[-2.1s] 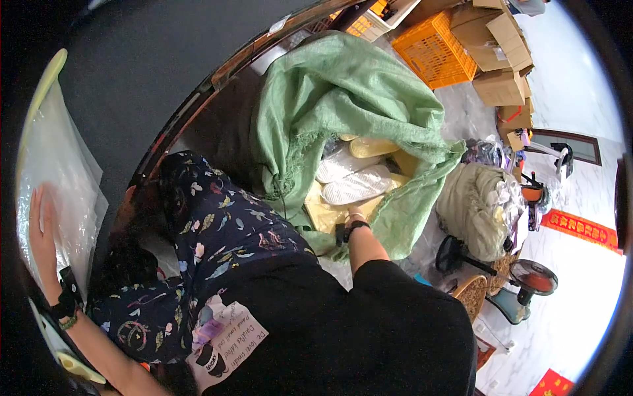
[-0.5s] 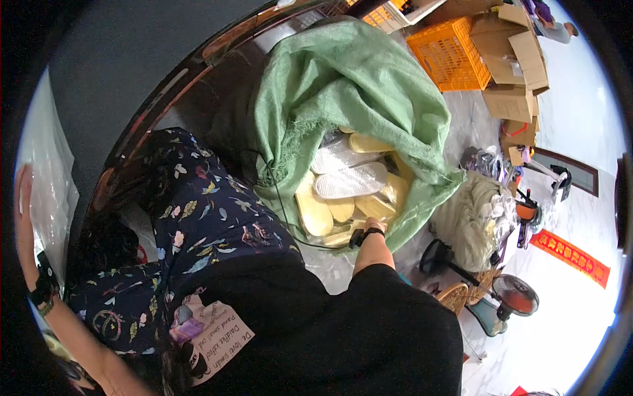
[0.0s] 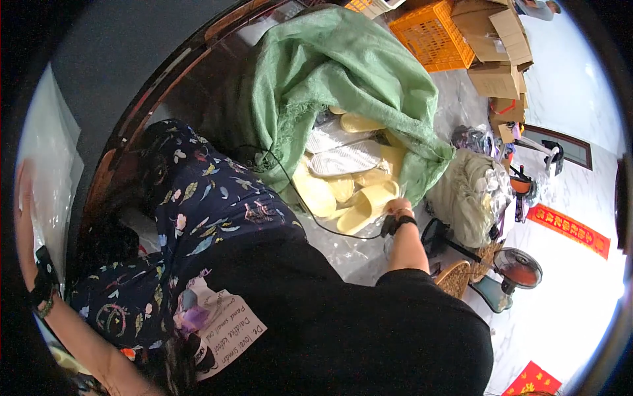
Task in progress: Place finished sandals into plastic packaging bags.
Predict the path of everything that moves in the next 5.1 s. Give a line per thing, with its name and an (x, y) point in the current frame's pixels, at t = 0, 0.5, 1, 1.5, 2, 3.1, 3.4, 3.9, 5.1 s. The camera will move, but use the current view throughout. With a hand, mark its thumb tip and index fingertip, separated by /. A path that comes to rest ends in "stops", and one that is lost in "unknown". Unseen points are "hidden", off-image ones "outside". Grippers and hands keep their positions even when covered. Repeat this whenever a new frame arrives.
pair of yellow sandals: (364, 206) (403, 135) hidden (31, 190) hidden hidden hidden (33, 216) hidden
clear plastic bag: (354, 220) (397, 155) hidden hidden hidden hidden hidden (33, 222) (38, 194)
right hand: (388, 212)/(391, 212) (458, 133)/(455, 118) unknown

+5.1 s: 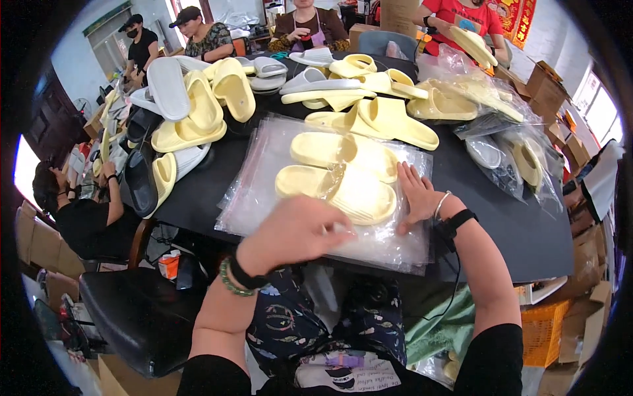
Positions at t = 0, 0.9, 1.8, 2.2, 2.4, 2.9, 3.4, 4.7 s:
pair of yellow sandals: (342, 176) (342, 176) (349, 178) (261, 169) (218, 151) (361, 169) (302, 176) (267, 183)
left hand: (346, 232)/(342, 223) (279, 152)/(290, 146) (325, 174)/(338, 167) (241, 165)/(251, 156) (199, 149)/(204, 141) (324, 156)/(320, 151) (291, 166)/(278, 167) (289, 218)/(287, 204)

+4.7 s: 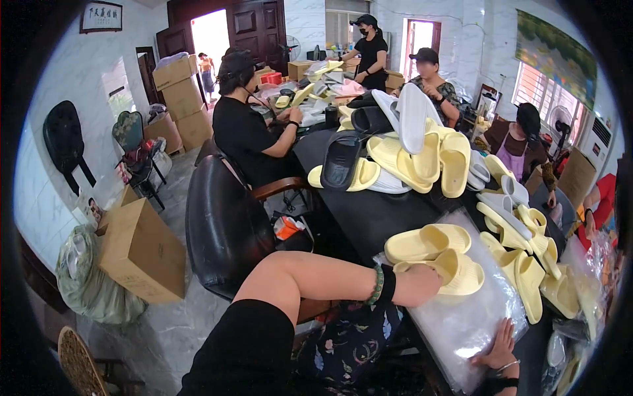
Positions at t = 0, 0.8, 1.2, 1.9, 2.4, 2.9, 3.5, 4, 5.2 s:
pair of yellow sandals: (437, 259) (505, 149) (406, 90) (371, 95) (393, 100) stops
left hand: (420, 292)/(428, 282) (483, 116)/(480, 101) (407, 101)/(401, 102) (382, 131)/(380, 122) (474, 235)/(482, 216) (452, 349)/(474, 332) (456, 328)/(478, 322) (460, 311)/(479, 312) (462, 308)/(480, 309)

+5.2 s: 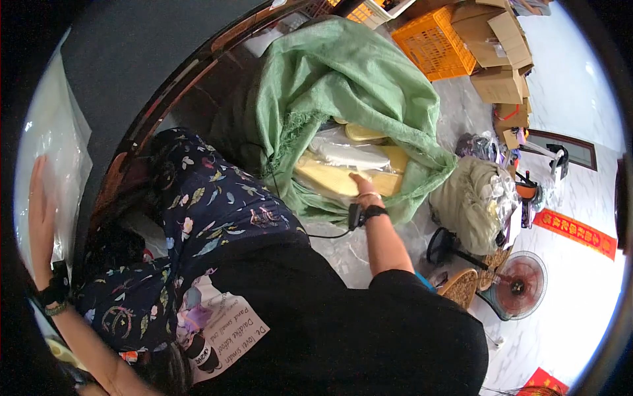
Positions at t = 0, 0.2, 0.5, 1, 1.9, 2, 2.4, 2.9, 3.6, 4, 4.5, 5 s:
pair of yellow sandals: (334, 178) (354, 176) (391, 147) hidden (37, 209) (41, 202) (32, 215) (34, 207) stops
clear plastic bag: (334, 178) (353, 169) (401, 132) hidden (52, 187) (55, 184) (50, 193) (51, 189) (44, 199) (39, 199) (46, 201) (56, 194)
right hand: (357, 175)/(355, 178) (380, 157)/(379, 158) (454, 131)/(448, 114) unknown

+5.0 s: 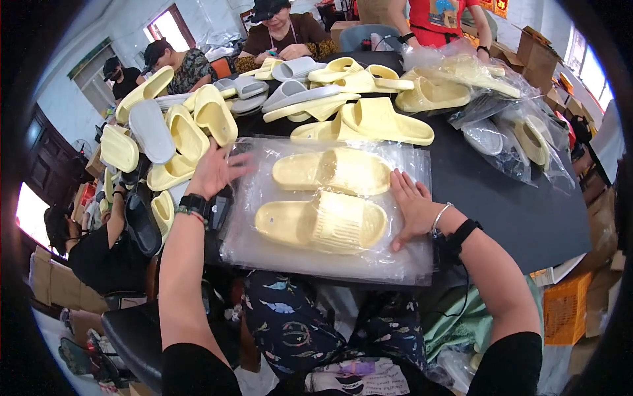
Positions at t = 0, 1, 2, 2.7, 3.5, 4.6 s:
pair of yellow sandals: (326, 198) (334, 196) (210, 187) (308, 149) (266, 196) (281, 209)
clear plastic bag: (321, 206) (334, 204) (329, 206) stops
left hand: (216, 137)/(237, 140) (308, 220)/(335, 177) (197, 186)/(197, 181) (253, 134)/(252, 123) (258, 186)/(250, 188) (304, 266)/(284, 231)
right hand: (397, 252)/(397, 175) (401, 253)/(398, 175) (404, 249)/(398, 178) (379, 263)/(385, 207) (382, 265)/(400, 214) (388, 263)/(404, 212)

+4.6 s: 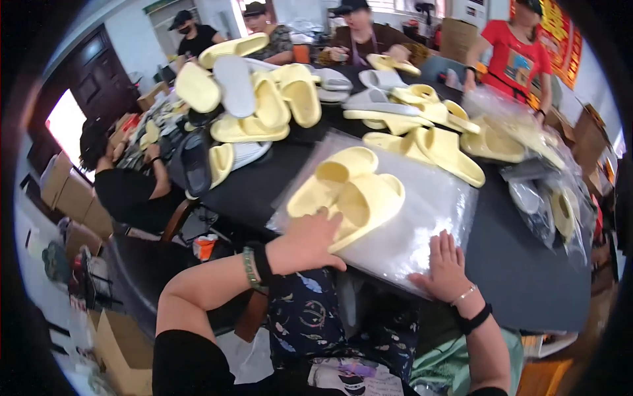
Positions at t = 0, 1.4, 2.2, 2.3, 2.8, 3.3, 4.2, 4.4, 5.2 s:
pair of yellow sandals: (346, 196) (205, 63) (200, 66) (202, 65) (207, 66) (207, 66) hidden hidden hidden
left hand: (342, 255)/(334, 218) (227, 95)/(215, 89) (229, 91)/(229, 95) (230, 108)/(223, 100) (313, 109)/(304, 97) (407, 250)/(418, 226) (389, 226)/(409, 209) (385, 221)/(404, 202) (388, 216)/(405, 200)

